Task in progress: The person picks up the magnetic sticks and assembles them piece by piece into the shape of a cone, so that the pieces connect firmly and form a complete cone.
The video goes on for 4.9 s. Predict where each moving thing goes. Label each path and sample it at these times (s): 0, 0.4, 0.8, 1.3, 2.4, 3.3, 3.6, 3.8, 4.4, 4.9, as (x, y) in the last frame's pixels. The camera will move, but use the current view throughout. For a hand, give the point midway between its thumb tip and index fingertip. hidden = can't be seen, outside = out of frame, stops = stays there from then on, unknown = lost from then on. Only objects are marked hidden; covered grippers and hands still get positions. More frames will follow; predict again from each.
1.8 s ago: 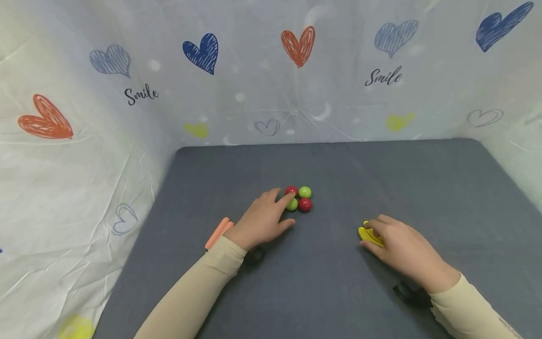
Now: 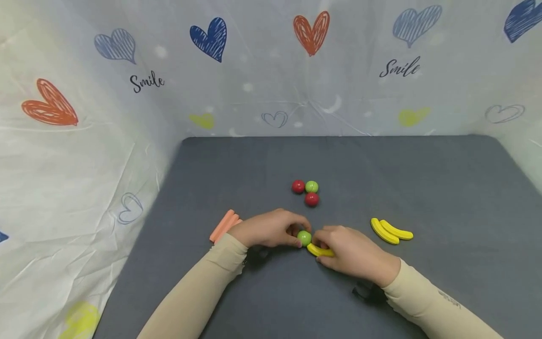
green magnetic ball: (304, 238) (305, 238) (305, 237) (304, 236) (305, 236) (304, 241) (295, 242) stops
red magnetic ball: (312, 200) (312, 200) (312, 200) (312, 200) (312, 200) (312, 200) (312, 200) (312, 200) (313, 201) (326, 215)
curved yellow magnetic stick: (318, 250) (312, 254) (309, 263) (305, 262) (299, 261) (294, 260) (289, 263) stops
curved yellow magnetic stick: (383, 233) (383, 233) (381, 230) (378, 227) (340, 236) (325, 237) (318, 236) (317, 234) stops
right hand: (315, 256) (314, 261) (353, 235) (376, 238) (341, 239) (321, 235) (311, 234) (314, 223) (311, 202) (325, 222)

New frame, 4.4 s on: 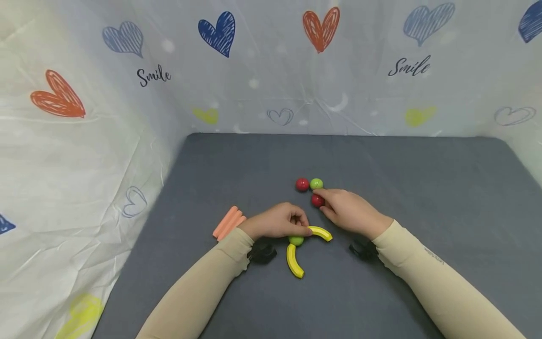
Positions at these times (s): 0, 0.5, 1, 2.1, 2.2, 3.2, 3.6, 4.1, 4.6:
red magnetic ball: (318, 200) (331, 214) (340, 231) (331, 230) (330, 227) (326, 214) (327, 216) (328, 218) (324, 220)
curved yellow magnetic stick: (292, 262) (292, 261) (295, 259) (299, 261) (301, 259) (315, 255) (314, 257) (314, 259) (317, 265)
curved yellow magnetic stick: (320, 232) (320, 230) (318, 226) (315, 222) (314, 220) (309, 214) (310, 215) (310, 218) (304, 227)
curved yellow magnetic stick: (400, 229) (400, 229) (400, 229) hidden hidden (379, 224) (365, 222) (351, 230) (347, 228)
left hand: (307, 234) (307, 234) (306, 231) (308, 226) (307, 226) (308, 218) (308, 219) (309, 221) (309, 224)
right hand: (316, 201) (330, 221) (338, 238) (344, 236) (349, 234) (372, 222) (358, 226) (340, 223) (334, 220)

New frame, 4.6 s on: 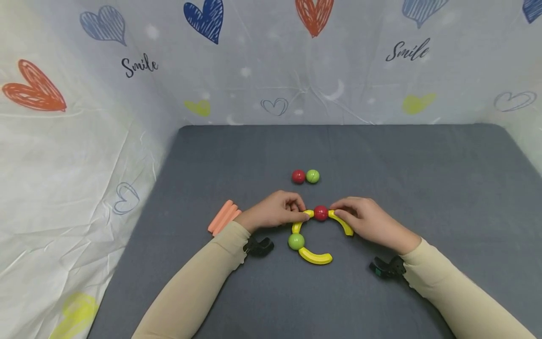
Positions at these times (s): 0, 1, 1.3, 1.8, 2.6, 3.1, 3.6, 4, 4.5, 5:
green magnetic ball: (296, 241) (289, 249) (289, 250) (291, 251) (291, 251) (295, 252) stops
green magnetic ball: (313, 176) (312, 176) (319, 181) (342, 202) (339, 233) (336, 232) stops
red magnetic ball: (321, 213) (303, 212) (303, 213) (303, 213) (303, 213) (301, 212) stops
curved yellow magnetic stick: (301, 220) (287, 229) (287, 229) (286, 230) (287, 230) (288, 239) stops
curved yellow magnetic stick: (343, 222) (325, 216) stops
right hand: (330, 213) (310, 177) (313, 183) (335, 204) (335, 235) (332, 235) (333, 235) (331, 238) (325, 258) (328, 258)

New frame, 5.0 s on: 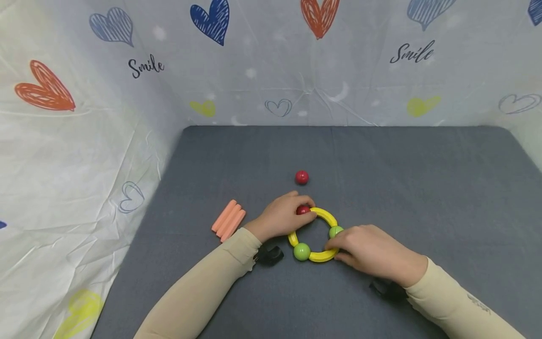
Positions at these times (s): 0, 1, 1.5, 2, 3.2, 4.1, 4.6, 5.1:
green magnetic ball: (302, 251) (307, 250) (308, 251) (305, 254) (294, 257) (290, 255) (293, 247) (289, 232)
green magnetic ball: (335, 232) (338, 226) (337, 227) (335, 228) (330, 241) (332, 250) (334, 262) (316, 265)
red magnetic ball: (303, 210) (302, 212) (302, 212) (297, 214) (298, 220) (304, 219) (319, 220) (325, 225)
curved yellow magnetic stick: (324, 256) (330, 248) (330, 248) (327, 251) (318, 261) (314, 265) (310, 267) (293, 255)
curved yellow magnetic stick: (293, 238) (294, 231) (294, 232) (291, 235) (285, 235) (289, 232) (300, 224) (307, 217)
curved yellow magnetic stick: (326, 215) (323, 211) (323, 211) (319, 212) (317, 219) (329, 238) (339, 245) (332, 250)
straight orange magnetic stick: (224, 215) (220, 221) (217, 224) hidden (300, 208) (313, 211) (328, 216) (332, 221)
left hand: (314, 212) (245, 194) (224, 205) (249, 189) (300, 206) (272, 185) (239, 206) (230, 205)
right hand: (331, 258) (334, 228) (332, 228) (328, 231) (315, 223) (302, 224) (315, 223) (322, 230)

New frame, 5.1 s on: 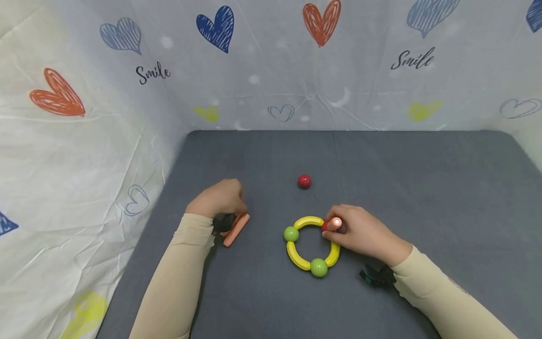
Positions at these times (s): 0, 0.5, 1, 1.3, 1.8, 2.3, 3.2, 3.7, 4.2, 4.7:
green magnetic ball: (291, 234) (296, 219) (297, 220) (298, 220) (297, 219) (307, 217) (316, 217) (317, 219) (326, 220) (327, 222)
green magnetic ball: (318, 267) (299, 258) (293, 258) (293, 257) (290, 256) (288, 248) (292, 245) (292, 245) (295, 237) (295, 236)
red magnetic ball: (327, 228) (330, 233) (328, 238) (328, 240) (326, 242) (329, 251) (333, 258) (333, 258) (331, 261) (330, 263)
curved yellow magnetic stick: (296, 258) (286, 239) (285, 237) (284, 236) (283, 240) (288, 230) (298, 224) (298, 224) (306, 220) (311, 219)
curved yellow magnetic stick: (309, 220) (316, 218) (317, 219) (317, 220) (317, 220) (324, 223) (333, 236) (338, 243) (342, 246) (342, 247)
curved yellow magnetic stick: (334, 253) (321, 258) (317, 261) (316, 261) (312, 262) (308, 261) (310, 263) (310, 263) (308, 258) (305, 259)
straight orange magnetic stick: (334, 224) (335, 229) (333, 232) (332, 233) (330, 236) (331, 243) (333, 238) (333, 238) (335, 241) (332, 243)
straight orange magnetic stick: (229, 227) (267, 197) (296, 208) (297, 207) (296, 207) (308, 206) (320, 223) (321, 223) (327, 216) (328, 215)
straight orange magnetic stick: (236, 230) (236, 230) hidden hidden hidden hidden hidden (230, 239) (261, 231) (299, 220)
left hand: (233, 208) (271, 193) (296, 206) (297, 209) (284, 231) (295, 225) (279, 213) (245, 219) (254, 214) (305, 216)
right hand: (324, 233) (329, 241) (326, 245) (325, 246) (323, 251) (336, 230) (327, 227) (319, 221) (323, 225) (325, 227)

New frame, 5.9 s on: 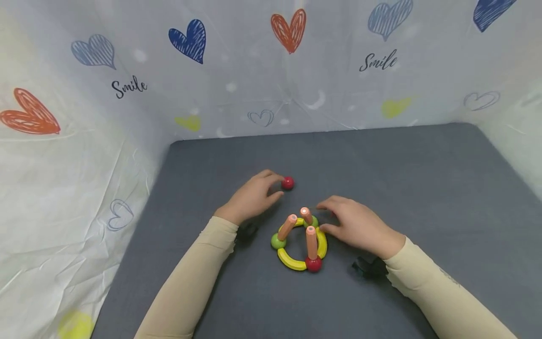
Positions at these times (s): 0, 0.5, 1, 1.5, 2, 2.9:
red magnetic ball: (288, 184) (287, 187) (294, 194) (302, 209) (298, 213) (302, 221)
left hand: (283, 189) (288, 188) (294, 198) (304, 214) (297, 215) (302, 226)
right hand: (317, 220) (307, 245) (304, 246) (305, 245) (305, 245) (306, 250)

